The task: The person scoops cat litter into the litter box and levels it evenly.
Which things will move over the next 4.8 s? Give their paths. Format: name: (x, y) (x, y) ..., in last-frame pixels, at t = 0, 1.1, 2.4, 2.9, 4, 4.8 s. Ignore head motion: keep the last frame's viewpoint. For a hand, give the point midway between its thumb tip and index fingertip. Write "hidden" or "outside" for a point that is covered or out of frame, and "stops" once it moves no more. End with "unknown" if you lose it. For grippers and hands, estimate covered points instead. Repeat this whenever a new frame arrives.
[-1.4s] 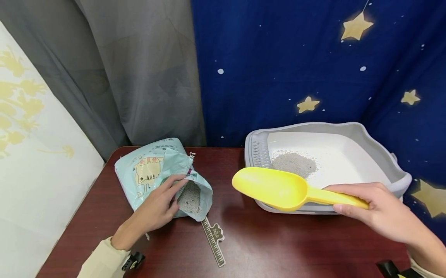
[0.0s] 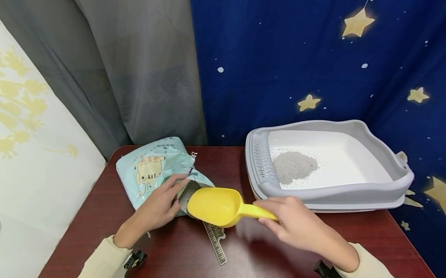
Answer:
yellow plastic scoop: (229, 208) (210, 206) (225, 214) (229, 211) (278, 177) (330, 168)
right hand: (250, 217) (233, 217) (249, 229) (256, 227) (309, 197) (360, 185)

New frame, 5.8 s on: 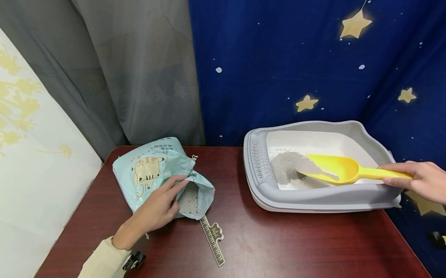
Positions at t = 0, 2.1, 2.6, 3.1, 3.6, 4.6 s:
yellow plastic scoop: (344, 171) hidden hidden (354, 160) (347, 157) (325, 158)

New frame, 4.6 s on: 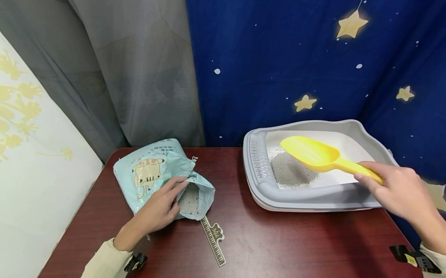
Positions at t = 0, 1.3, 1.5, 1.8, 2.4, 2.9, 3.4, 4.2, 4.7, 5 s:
yellow plastic scoop: (323, 157) (286, 156) (278, 158) (267, 159) (243, 166) (235, 168) (229, 173) (232, 180) (233, 184) (237, 185)
right hand: (354, 170) (315, 170) (305, 171) (290, 175) (265, 181) (251, 188) (241, 196) (244, 205) (247, 210) (252, 215)

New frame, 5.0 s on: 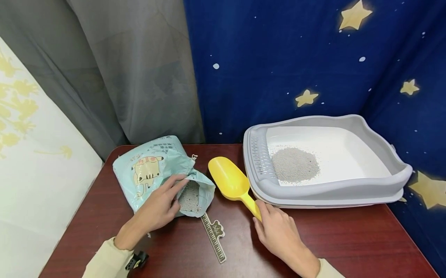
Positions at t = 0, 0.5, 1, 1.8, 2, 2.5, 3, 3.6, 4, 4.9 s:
yellow plastic scoop: (234, 185) (235, 186) (236, 187) (235, 187) (231, 168) stops
left hand: (178, 190) (178, 190) (178, 190) (178, 189) (179, 189) (179, 190) (178, 190) (178, 191) (175, 198) (156, 214)
right hand: (253, 212) (257, 219) (257, 226) (257, 226) (259, 223) (237, 206) (212, 195) (198, 184) (204, 180) (207, 176)

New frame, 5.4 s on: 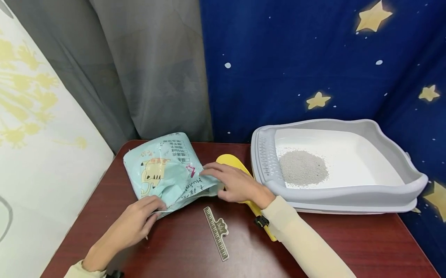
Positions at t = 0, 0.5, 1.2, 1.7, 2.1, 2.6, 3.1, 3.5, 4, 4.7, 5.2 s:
left hand: (157, 213) (155, 218) (161, 217) (160, 217) (160, 217) (162, 210) (170, 210) (165, 211) (158, 207) (160, 214) (157, 212)
right hand: (205, 183) (207, 192) (205, 191) (198, 189) (204, 195) (202, 193) (197, 194) (205, 192) stops

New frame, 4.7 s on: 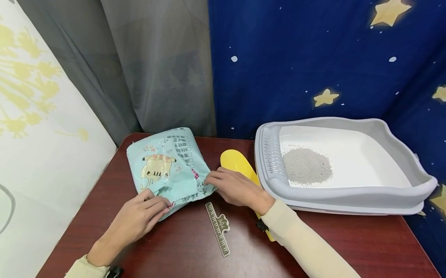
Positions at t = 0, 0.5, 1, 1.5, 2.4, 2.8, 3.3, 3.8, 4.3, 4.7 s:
left hand: (163, 211) (159, 209) (156, 208) (157, 199) (170, 201) (168, 203) (169, 205) (166, 206) (168, 205) (175, 200)
right hand: (207, 188) (207, 187) (206, 178) (203, 177) (203, 184) (205, 185) (210, 181) (214, 180) (211, 181) (213, 188)

